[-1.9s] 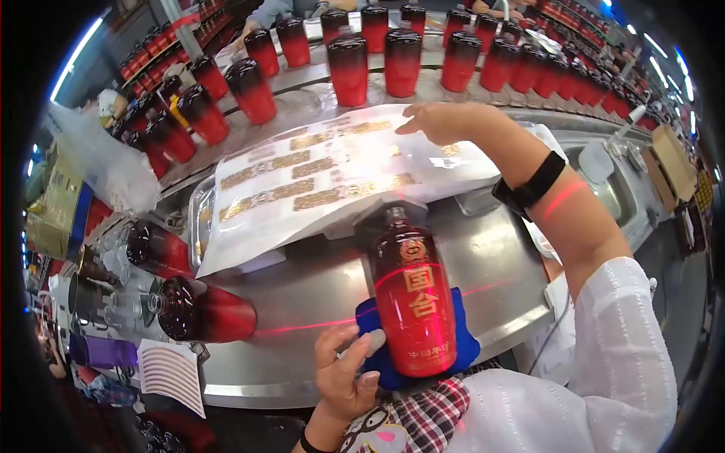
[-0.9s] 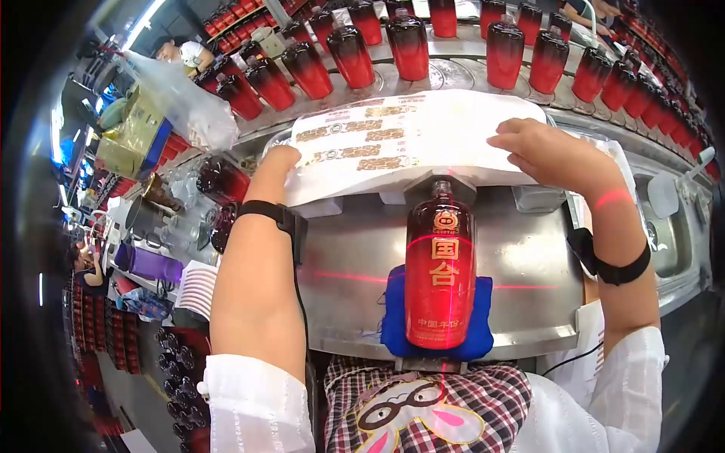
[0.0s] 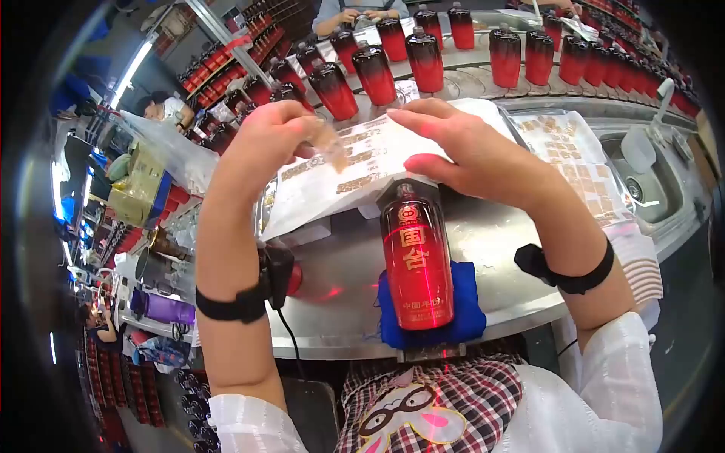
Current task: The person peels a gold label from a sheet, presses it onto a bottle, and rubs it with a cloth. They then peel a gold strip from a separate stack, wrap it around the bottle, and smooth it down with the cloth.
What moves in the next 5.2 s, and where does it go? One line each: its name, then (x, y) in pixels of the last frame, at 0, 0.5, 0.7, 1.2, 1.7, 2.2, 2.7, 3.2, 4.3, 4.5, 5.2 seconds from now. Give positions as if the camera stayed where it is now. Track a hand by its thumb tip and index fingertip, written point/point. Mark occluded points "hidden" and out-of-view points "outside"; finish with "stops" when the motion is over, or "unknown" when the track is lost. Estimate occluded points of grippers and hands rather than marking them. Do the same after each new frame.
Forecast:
wide gold label with round emblem: (326, 142) (438, 273) (422, 283) (422, 283) (423, 284) (422, 285) (422, 285) (421, 284) (437, 281) stops
left hand: (319, 118)/(316, 128) (362, 260)/(370, 270) (361, 281)/(369, 287) (367, 283)/(376, 291) (372, 283)/(380, 290) (353, 278)/(350, 264) (402, 283)/(379, 247) (403, 281)/(382, 247) (390, 283)/(377, 248) (392, 285)/(377, 248) (372, 293)/(383, 256)
right hand: (411, 163)/(392, 117) (468, 295)/(475, 289) (456, 290)/(464, 286) (451, 279)/(459, 279) (448, 278)/(457, 277) (448, 278)/(457, 277) (448, 278)/(456, 279) (450, 275)/(457, 279) (440, 327)/(423, 284) (439, 327)/(422, 284) (439, 326)/(427, 280)

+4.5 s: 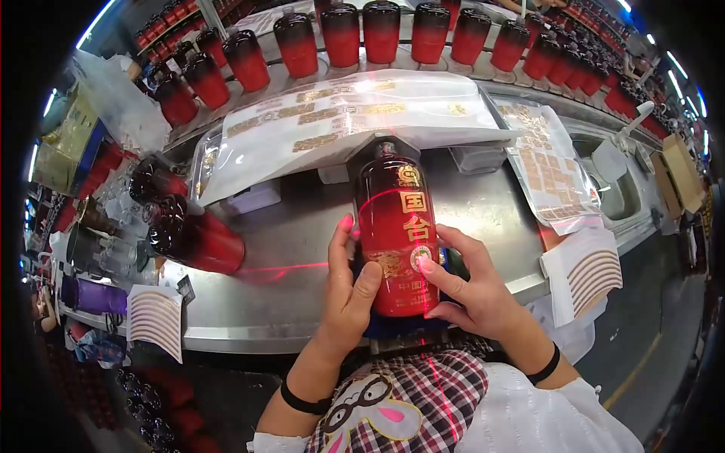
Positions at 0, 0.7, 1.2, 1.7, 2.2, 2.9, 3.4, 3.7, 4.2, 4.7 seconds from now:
wide gold label with round emblem: (420, 259) (420, 259) (423, 260) (424, 258) (402, 263) (401, 264) (405, 263) (406, 263) (422, 257) (422, 261)
dark green scraper: hidden hidden hidden hidden hidden hidden (478, 252) (470, 241) (472, 250) (463, 234)
left hand: (374, 264)/(350, 218) (352, 275)/(355, 229) (366, 258)/(358, 229) (428, 320)/(392, 261) (404, 313)/(354, 246) (416, 309)/(385, 245) (421, 308)/(381, 241) (420, 309)/(371, 239) (417, 300)/(437, 266) (421, 299)/(409, 238)
right hand: (426, 313)/(417, 264) (426, 312)/(422, 259) (424, 310)/(420, 258) (427, 309)/(420, 260) (430, 313)/(422, 265) (433, 311)/(434, 259) (469, 261)/(474, 221) (465, 240)/(465, 225) (478, 241)/(470, 228) (462, 238)/(469, 222)

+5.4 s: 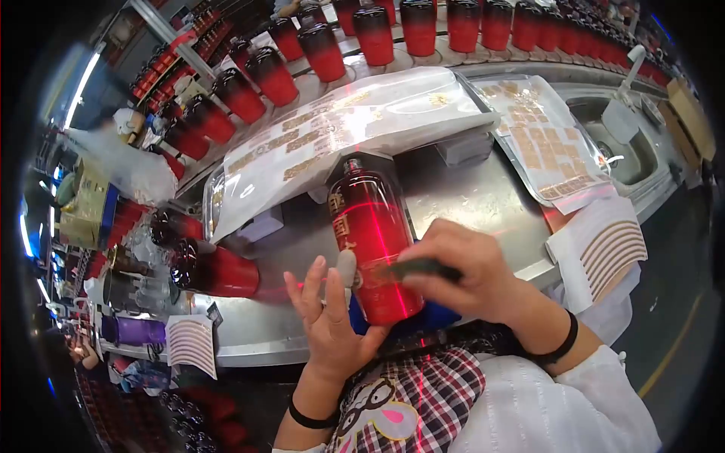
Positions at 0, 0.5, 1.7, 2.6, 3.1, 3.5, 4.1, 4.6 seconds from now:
wide gold label with round emblem: (365, 275) (382, 271) (398, 269) stops
dark green scraper: (419, 271) (402, 256) (420, 175) (607, 151) (682, 272) hidden hidden (556, 421)
left hand: (390, 315)/(335, 268) (393, 312)/(321, 262) (396, 318)/(322, 259) (157, 311)/(182, 178) unknown
right hand: (411, 280)/(409, 260) (400, 259)/(399, 237) (412, 183)/(420, 165) (649, 183)/(624, 78) unknown

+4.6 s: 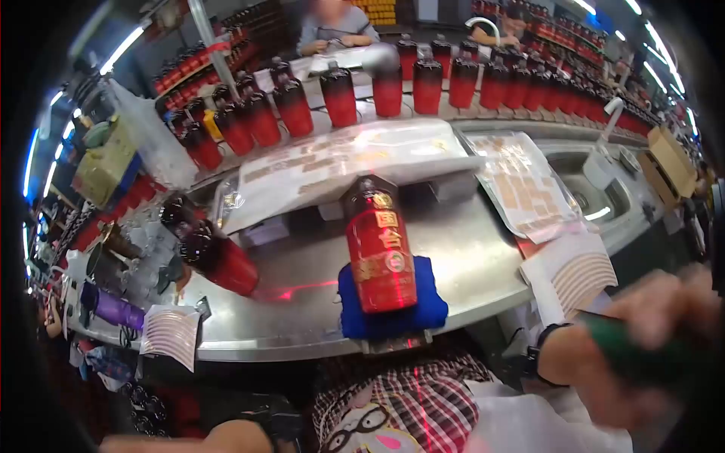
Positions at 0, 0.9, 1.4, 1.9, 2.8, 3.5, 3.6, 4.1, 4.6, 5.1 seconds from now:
wide gold label with round emblem: (394, 262) (391, 265) (382, 263) (382, 266) (366, 268) (368, 267) (367, 266) (370, 264) stops
dark green scraper: (538, 306) (419, 266) (397, 289) (420, 270) (417, 262) (452, 273) hidden hidden hidden hidden

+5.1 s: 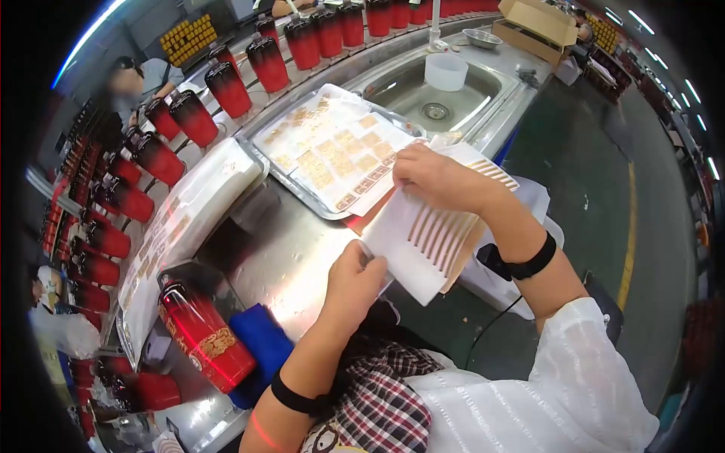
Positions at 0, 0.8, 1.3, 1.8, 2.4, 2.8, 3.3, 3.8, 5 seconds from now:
wide gold label with round emblem: (204, 353) (204, 353) (204, 353) (204, 353) (204, 353) (204, 353) (210, 346) (221, 340) (211, 348)
thin curved gold strip: hidden (466, 223) (469, 221) (469, 218) (458, 237) (391, 263) (255, 348) (235, 359) (226, 388)
white sheet of curved gold strips: (436, 226) (434, 207) (443, 202) (444, 197) (432, 211) stops
left hand: (381, 260)/(376, 247) (371, 256)/(344, 220) (426, 282)/(432, 259) (425, 280)/(431, 260) (382, 306)/(393, 280) (246, 403)/(197, 381) (235, 385)/(197, 369) (234, 385)/(189, 371) (219, 391)/(221, 392)
right hand: (407, 188)/(405, 185) (467, 238)/(455, 226) (471, 246)/(469, 232) (474, 239)/(471, 222) (472, 234)/(477, 227) (412, 272)/(418, 266) (272, 352)/(267, 348) (250, 362)/(243, 357) (234, 382)/(232, 376)

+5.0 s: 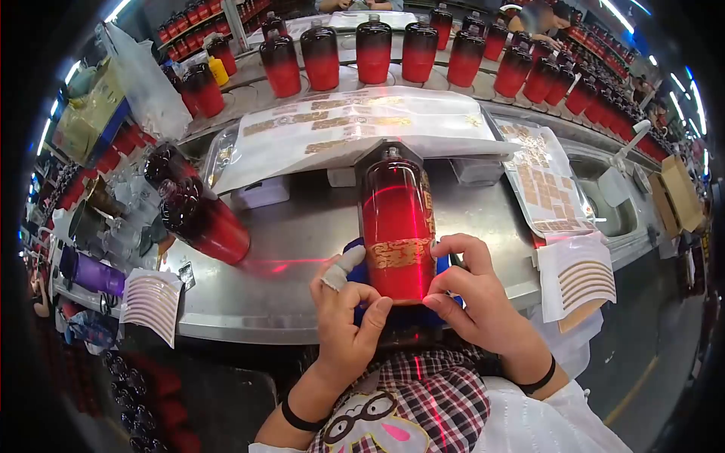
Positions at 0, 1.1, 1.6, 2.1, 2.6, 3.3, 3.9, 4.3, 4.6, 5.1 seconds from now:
wide gold label with round emblem: (408, 251) (408, 251) (407, 251) (410, 252) (410, 251) (410, 253) (425, 252) (430, 250) (426, 250) (418, 250)
thin curved gold strip: (407, 302) (405, 299) (409, 298) (411, 298) (401, 300) (401, 300) (429, 298) (436, 297) stops
left hand: (387, 300)/(375, 301) (371, 289)/(355, 262) (381, 291)/(357, 258) (386, 292)/(360, 257) (373, 291)/(357, 257) (378, 312)/(369, 295) (394, 325)/(406, 329) (406, 316)/(415, 322) stops
right hand: (428, 302)/(438, 296) (433, 295)/(443, 289) (436, 294)/(444, 290) (436, 295)/(444, 296) (424, 301)/(443, 291) (424, 301)/(442, 291) (451, 306)/(459, 300) (454, 304)/(460, 297) (459, 305)/(465, 298) (459, 301)/(466, 296)

